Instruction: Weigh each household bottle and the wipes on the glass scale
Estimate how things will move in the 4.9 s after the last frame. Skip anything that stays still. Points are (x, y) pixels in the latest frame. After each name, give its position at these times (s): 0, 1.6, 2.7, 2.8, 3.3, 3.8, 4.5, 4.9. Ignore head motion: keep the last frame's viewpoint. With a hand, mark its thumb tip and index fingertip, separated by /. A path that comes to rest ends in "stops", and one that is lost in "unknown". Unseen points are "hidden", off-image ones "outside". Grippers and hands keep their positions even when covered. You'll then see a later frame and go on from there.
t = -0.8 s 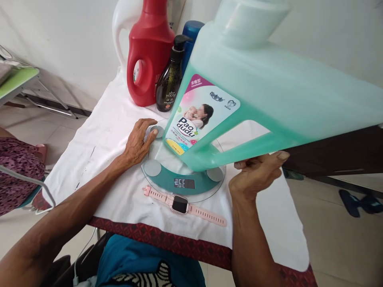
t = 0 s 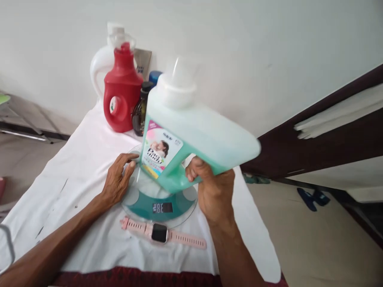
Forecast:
mint green detergent jug: (189, 140) (216, 93) (203, 94) stops
blue plastic bottle: (155, 78) (155, 78) (182, 116) (188, 120) (173, 153) (177, 148) (177, 148) (171, 152)
right hand: (192, 159)/(192, 173) (222, 93)/(223, 100) (186, 112)/(200, 112) (190, 122)/(205, 121) (173, 163)/(187, 153) (217, 173)/(204, 182) (210, 170)/(201, 174) (172, 170)/(184, 153)

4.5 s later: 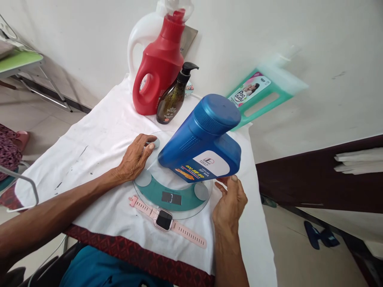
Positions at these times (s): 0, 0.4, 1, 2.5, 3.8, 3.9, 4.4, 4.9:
blue plastic bottle: (202, 142) (199, 145) (252, 110) (226, 92) stops
pack of wet wipes: (189, 89) (189, 89) (189, 89) hidden (172, 161) (171, 159) (180, 164) (180, 164)
left hand: (153, 144)/(156, 142) (153, 143)/(156, 142) (153, 144)/(156, 142) (155, 147)/(159, 141) (147, 143)/(150, 133) (147, 143)/(151, 134) stops
right hand: (235, 175)/(220, 176) (202, 163)/(215, 149) (256, 110)/(269, 113) unknown

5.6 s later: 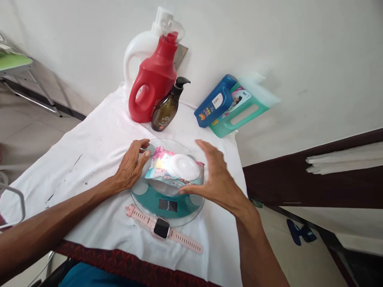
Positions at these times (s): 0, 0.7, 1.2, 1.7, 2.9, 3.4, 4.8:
pack of wet wipes: (176, 170) (221, 141) (219, 137) (228, 143) stops
dark olive pump bottle: (168, 108) (168, 108) (168, 108) (166, 110) (192, 156) (196, 151) (189, 152)
right hand: (178, 187)/(194, 143) (215, 142)/(229, 138) (209, 132)/(229, 127) (162, 94)/(170, 96) (192, 149)/(196, 141) (236, 185)/(215, 186) (174, 150)/(190, 145)

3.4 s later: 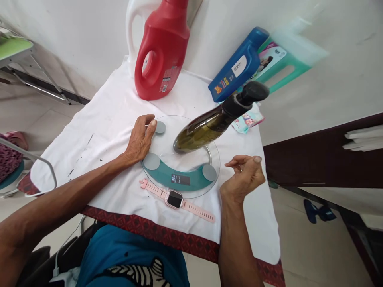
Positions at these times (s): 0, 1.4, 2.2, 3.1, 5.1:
dark olive pump bottle: (211, 125) (205, 123) (235, 88) (267, 60) (267, 60)
red OMO detergent jug: (162, 52) (162, 52) (162, 52) (159, 46) (244, 108)
left hand: (154, 120)/(155, 121) (156, 121)/(158, 123) (160, 124)/(162, 126) (158, 126)/(161, 128) (153, 120)/(157, 123)
right hand: (259, 158)/(232, 161) (187, 121)/(205, 115) (224, 83)/(242, 84) (127, 36)/(138, 60) (324, 144)/(251, 155)

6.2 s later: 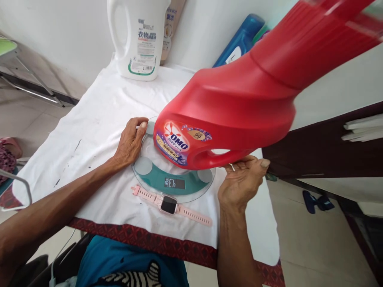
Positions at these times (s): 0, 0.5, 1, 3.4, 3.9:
red OMO detergent jug: (233, 108) (212, 119) (304, 107) (347, 64) (347, 64)
white jug with green label: (139, 33) (139, 33) (139, 33) (146, 34) (169, 51)
right hand: (271, 159)/(235, 158) (280, 130)/(234, 156) outside/(344, 144) outside/(127, 31) outside/(180, 37)

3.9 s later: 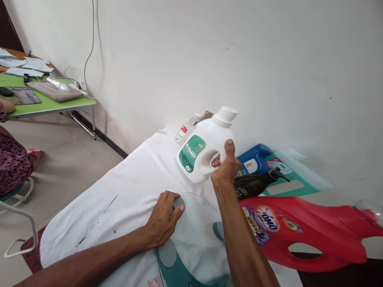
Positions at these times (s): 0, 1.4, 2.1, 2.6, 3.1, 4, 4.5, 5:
white jug with green label: (206, 147) (289, 227) (289, 227) (289, 227) (283, 234) outside outside outside
right hand: (230, 139)/(224, 154) outside outside outside outside outside outside (239, 166)/(253, 171)

